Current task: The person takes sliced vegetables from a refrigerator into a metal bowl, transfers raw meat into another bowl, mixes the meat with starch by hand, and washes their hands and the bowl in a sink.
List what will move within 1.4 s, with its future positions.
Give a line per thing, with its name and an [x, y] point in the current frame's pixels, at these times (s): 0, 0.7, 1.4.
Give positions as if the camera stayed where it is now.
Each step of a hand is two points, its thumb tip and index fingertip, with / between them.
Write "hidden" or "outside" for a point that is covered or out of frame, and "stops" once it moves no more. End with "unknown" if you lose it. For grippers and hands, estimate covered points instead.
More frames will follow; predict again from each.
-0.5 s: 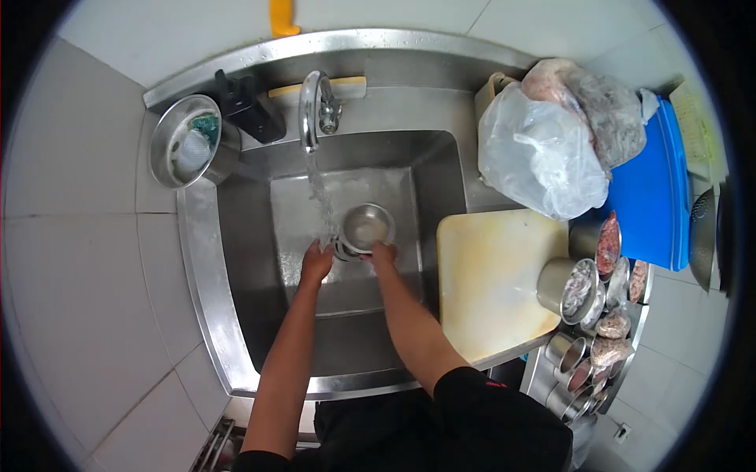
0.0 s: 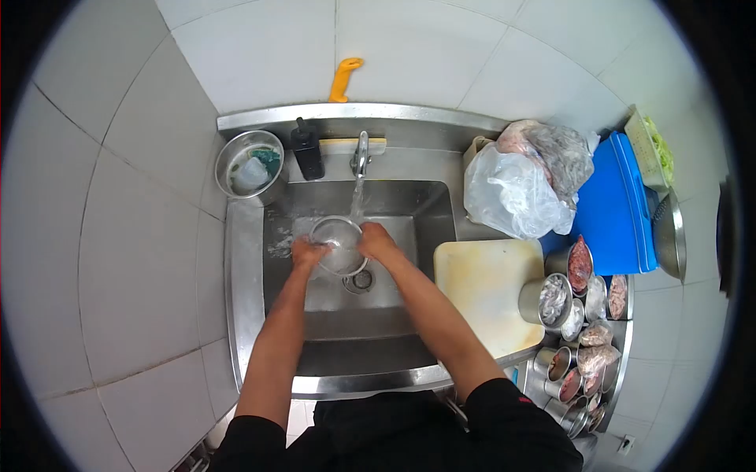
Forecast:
small metal bowl: [339, 245] [342, 221] [339, 225]
left hand: [324, 243]/[318, 242] [316, 219]/[314, 213] [317, 217]/[320, 211]
right hand: [360, 240]/[358, 234] [332, 219]/[333, 215] [329, 225]/[328, 221]

